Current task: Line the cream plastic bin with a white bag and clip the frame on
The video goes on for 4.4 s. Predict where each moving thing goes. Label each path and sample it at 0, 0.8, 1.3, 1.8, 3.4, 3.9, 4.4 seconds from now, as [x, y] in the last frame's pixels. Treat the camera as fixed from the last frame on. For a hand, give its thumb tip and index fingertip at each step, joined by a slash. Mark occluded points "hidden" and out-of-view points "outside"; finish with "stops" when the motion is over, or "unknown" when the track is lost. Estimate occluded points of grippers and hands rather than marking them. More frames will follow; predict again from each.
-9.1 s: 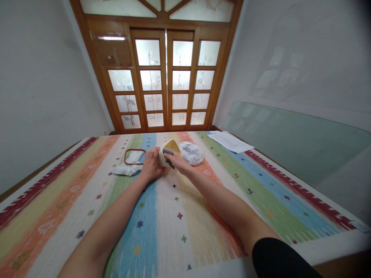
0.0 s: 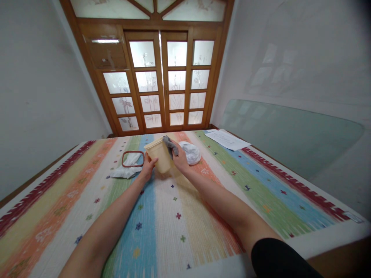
gray cleaning cloth: [171, 145] [167, 150] [171, 148] [177, 152] [203, 149] [201, 147] [204, 145]
left hand: [157, 158]/[153, 149] [145, 154]/[154, 151] [149, 154]/[152, 151] [158, 159]/[142, 147] unknown
right hand: [173, 150]/[170, 140] [170, 154]/[163, 145] [173, 151]/[169, 148] [179, 147]/[178, 145] [201, 151]/[201, 147] [206, 150]/[205, 149] [201, 151]/[200, 148]

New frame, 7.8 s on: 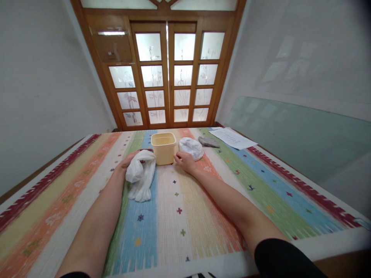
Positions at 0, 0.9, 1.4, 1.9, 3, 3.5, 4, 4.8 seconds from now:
empty white plastic bag: [141, 173] [147, 158] [147, 165] [142, 167] [138, 171] [131, 177] [129, 179] [134, 175]
left hand: [142, 152]/[145, 155] [138, 150]/[142, 152] [135, 142]/[137, 141] [171, 164]/[173, 154] [163, 164]/[163, 162] [168, 167]/[167, 162] [167, 167]/[167, 166] [166, 163]/[165, 163]
right hand: [175, 157]/[178, 161] [168, 166]/[166, 166] [178, 159]/[175, 155] [178, 161]/[173, 156] [183, 155]/[181, 156] [176, 164]/[176, 162] [175, 165]/[175, 164] [180, 157]/[179, 157]

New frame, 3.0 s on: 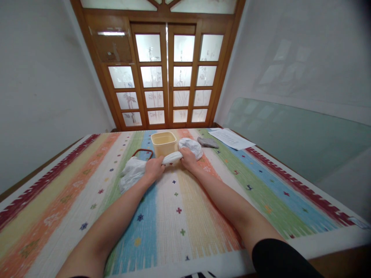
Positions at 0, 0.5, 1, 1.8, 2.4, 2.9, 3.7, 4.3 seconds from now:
empty white plastic bag: [138, 171] [131, 177] [129, 179] [133, 175] [133, 175] [136, 173] [138, 173] [138, 172]
right hand: [183, 155]/[180, 156] [176, 164]/[175, 162] [175, 165]/[174, 164] [180, 157]/[179, 157] [174, 163]/[173, 161] [178, 160]/[178, 158] [182, 156]/[179, 155] [177, 159]/[174, 151]

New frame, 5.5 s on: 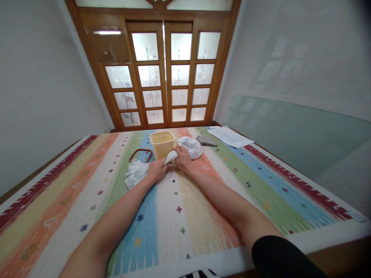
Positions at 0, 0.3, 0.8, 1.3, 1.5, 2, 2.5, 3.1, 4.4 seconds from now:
left hand: [167, 164]/[167, 164] [168, 165]/[168, 165] [169, 167]/[169, 166] [170, 168]/[169, 168] [170, 168]/[169, 169] [170, 169]/[169, 169] [170, 168]/[169, 169] [156, 159]/[158, 158] [164, 162]/[164, 161]
right hand: [177, 155]/[172, 151] [176, 155]/[173, 154] [176, 156]/[173, 156] [173, 158]/[172, 158] [173, 158]/[172, 159] [173, 161]/[171, 161] [173, 160]/[171, 161] [176, 159]/[174, 158] unknown

